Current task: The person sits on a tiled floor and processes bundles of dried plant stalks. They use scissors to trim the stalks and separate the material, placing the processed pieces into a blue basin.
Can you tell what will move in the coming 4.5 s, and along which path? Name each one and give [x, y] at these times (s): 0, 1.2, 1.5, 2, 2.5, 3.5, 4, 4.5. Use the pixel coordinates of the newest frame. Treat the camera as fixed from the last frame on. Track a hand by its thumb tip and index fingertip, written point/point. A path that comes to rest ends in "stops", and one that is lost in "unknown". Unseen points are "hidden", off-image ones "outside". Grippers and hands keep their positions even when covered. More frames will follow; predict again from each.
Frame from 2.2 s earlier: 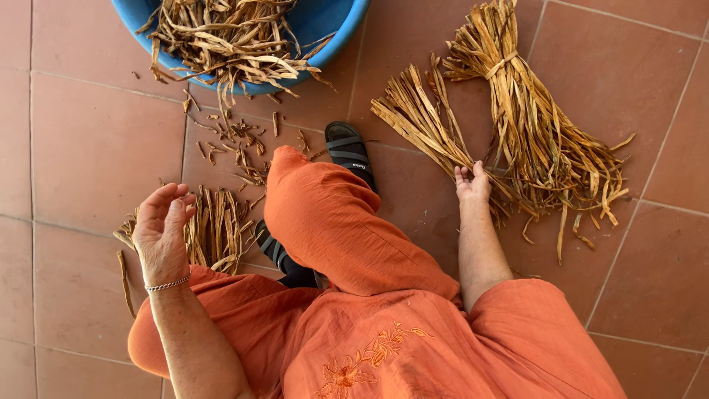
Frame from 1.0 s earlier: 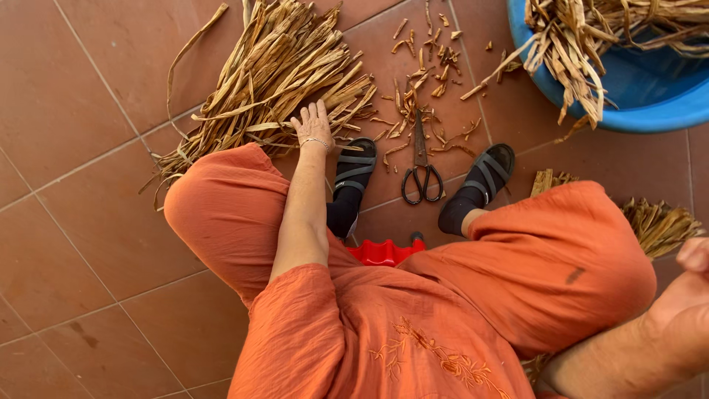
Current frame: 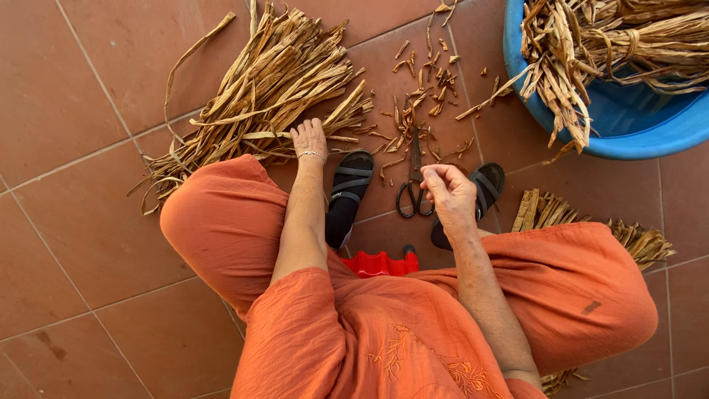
small bunch of dried stalks: [321, 129] [342, 130] [351, 128] [369, 107] [445, 168] [427, 174] [432, 164] [429, 166]
left hand: [323, 139]/[317, 117] [355, 138]/[345, 118] [358, 132]/[355, 119] [388, 112]/[386, 107] [430, 171]/[438, 166] [393, 159]/[408, 112] [411, 134]/[422, 122] [415, 130]/[430, 129]
right hand: [427, 170]/[422, 168] [415, 167]/[411, 168] [414, 171]/[411, 170] [421, 154]/[417, 148] [459, 145]/[447, 142] [423, 164]/[408, 156] [427, 160]/[422, 151] [425, 161]/[420, 149]

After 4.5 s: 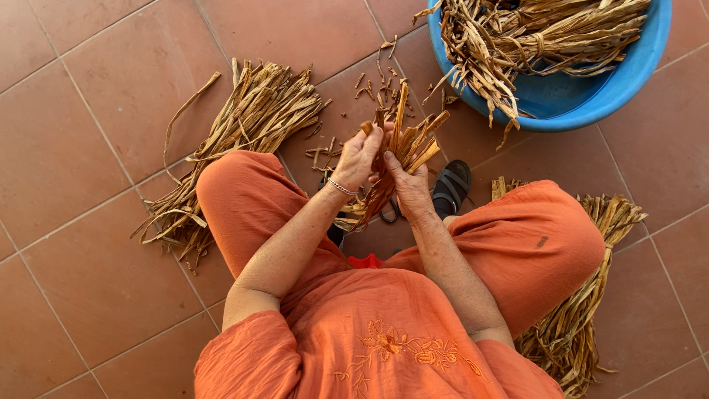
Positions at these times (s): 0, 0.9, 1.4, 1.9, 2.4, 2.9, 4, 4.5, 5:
small bunch of dried stalks: [393, 158] [394, 163] [380, 167] [390, 167] [394, 160] [391, 163] [386, 167] stops
left hand: [375, 130]/[389, 129] [372, 125]/[377, 130] [384, 137]/[390, 132] [355, 116]/[367, 124] [383, 143]/[380, 126] [384, 145]/[383, 139] [393, 154]/[395, 145] [395, 162]/[397, 154] [398, 156]/[400, 149]
right hand: [387, 152]/[382, 144] [398, 146]/[385, 141] [372, 178]/[369, 172] [413, 141]/[398, 137] [406, 146]/[404, 139] [417, 142]/[401, 141] [382, 163]/[372, 156] [375, 171]/[384, 132] [366, 173]/[366, 160]

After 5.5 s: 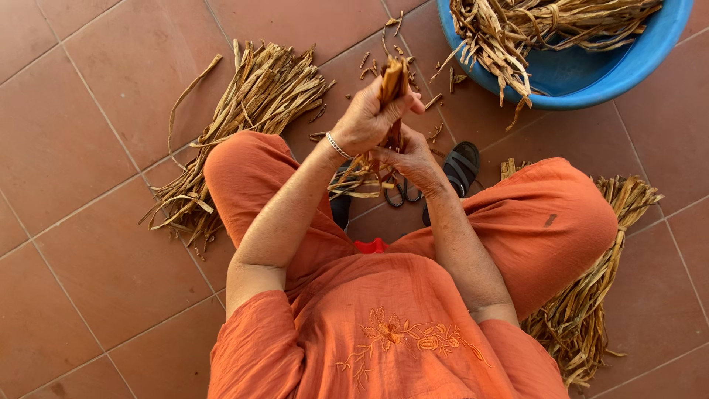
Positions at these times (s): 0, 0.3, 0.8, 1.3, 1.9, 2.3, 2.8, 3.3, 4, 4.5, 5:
small bunch of dried stalks: [391, 120] [379, 102] [374, 103] [381, 106] [350, 84] [330, 53] [367, 112] [355, 110] [340, 121] [383, 158] [385, 157]
left hand: [411, 101]/[412, 98] [390, 51]/[399, 52] [383, 58]/[393, 66] [396, 78]/[404, 82] [333, 24]/[347, 35] [359, 33]/[352, 27] [355, 37]/[366, 60] [251, 23]/[304, 9] [207, 32]/[245, 53] [283, 73]/[255, 46] [363, 162]/[378, 132]
right hand: [375, 150]/[375, 135] [373, 158]/[371, 149] [384, 137]/[378, 122] [400, 134]/[394, 119] [412, 137]/[419, 142] [391, 157]/[427, 92] [372, 156]/[372, 143] [378, 162]/[378, 152] [383, 165]/[386, 158] [382, 166]/[395, 165] [389, 161]/[396, 156]

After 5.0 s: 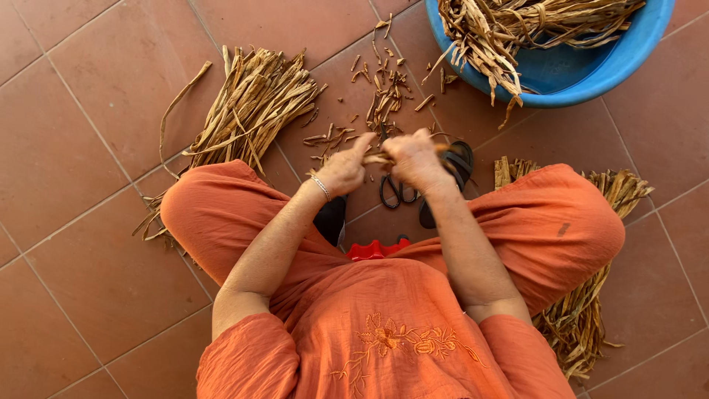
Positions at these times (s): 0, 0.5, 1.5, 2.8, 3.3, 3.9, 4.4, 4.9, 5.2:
black-handled metal scissors: [394, 183] [394, 183] [375, 143] [420, 159] [441, 151] [444, 138] [447, 147] [408, 160] [410, 157]
small bunch of dried stalks: [379, 160] [331, 119] [322, 91] [353, 134] [347, 118] [353, 134] [344, 124] [328, 122] [326, 122]
left hand: [358, 165]/[371, 135] [323, 118]/[336, 125] [319, 101]/[327, 104] [354, 142]/[354, 125] [342, 130]/[349, 118] [343, 148]/[349, 129] [338, 139]/[348, 127] [326, 136]/[337, 136] [327, 141]/[335, 133]
right hand: [383, 163]/[391, 158] [411, 151]/[430, 124] [365, 166]/[379, 163] [413, 153]/[413, 140] [441, 159]/[409, 152] [455, 143]/[408, 134] [447, 143]/[413, 149] [409, 155]/[386, 156] [417, 150]/[389, 160]

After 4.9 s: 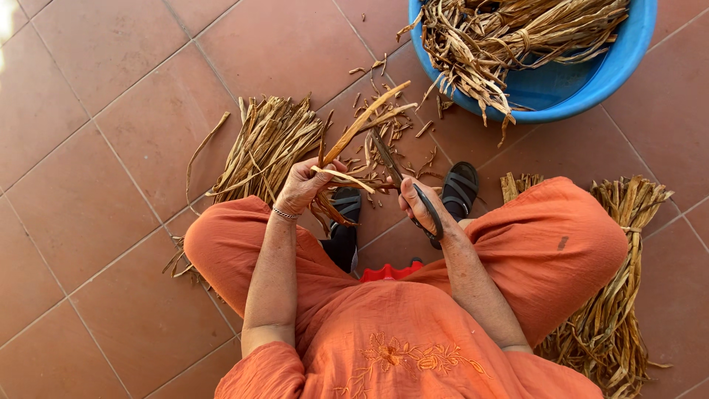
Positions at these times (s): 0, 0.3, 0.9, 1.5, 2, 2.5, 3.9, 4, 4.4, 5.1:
black-handled metal scissors: [403, 183] [405, 181] [387, 203] [395, 185] [427, 161] [404, 179] [399, 190] stops
small bunch of dried stalks: [332, 155] [330, 155] [296, 144] [311, 150] [308, 148] [298, 141] [612, 157] [692, 193] [543, 247] [526, 243]
left hand: [331, 168]/[341, 167] [331, 172]/[339, 164] [306, 149]/[306, 148] [319, 163]/[321, 156] [315, 164]/[317, 158] [310, 155]/[304, 146] [457, 150]/[478, 91] [449, 129]/[462, 77] [408, 111]/[410, 85] [342, 80]/[340, 55]
right hand: [409, 179]/[389, 182] [416, 174]/[392, 185] [409, 201]/[371, 204] [412, 175]/[379, 189] [440, 168]/[411, 156] [392, 174]/[404, 181] [560, 144]/[561, 142] [679, 190]/[668, 187] [567, 255]/[565, 253] [553, 261]/[546, 261]

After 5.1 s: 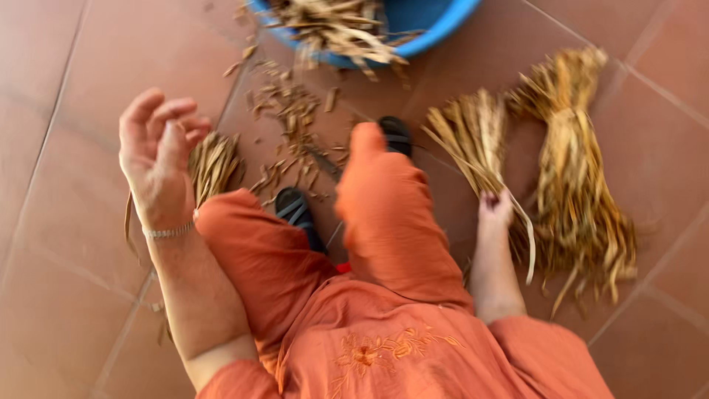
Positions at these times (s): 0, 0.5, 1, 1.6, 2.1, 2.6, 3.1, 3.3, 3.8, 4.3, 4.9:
thick bunch of dried stalks: hidden hidden [190, 200] [192, 198] [169, 173] [197, 107] [203, 124] [237, 113] [279, 107] [297, 89] [366, 29]
thin bunch of dried stalks: hidden hidden hidden hidden hidden hidden [124, 107] [136, 127] [211, 110] [190, 128] [94, 192]
left hand: [171, 123]/[156, 96] [182, 179]/[168, 177] [201, 202]/[156, 206] [209, 202]/[195, 206] [191, 184]/[174, 173] [237, 178]/[195, 147] [114, 100]/[118, 80] [116, 116]/[122, 97] [235, 110]/[217, 80] [154, 106]/[166, 94] outside/[5, 168]
right hand: [512, 174]/[507, 176] [535, 83]/[523, 92] [342, 48]/[343, 57] [263, 117]/[265, 114] [222, 166]/[220, 141] [174, 111]/[176, 109] [182, 125]/[174, 130] [217, 114]/[214, 115] [260, 118]/[254, 105] [271, 78]/[266, 83] outside

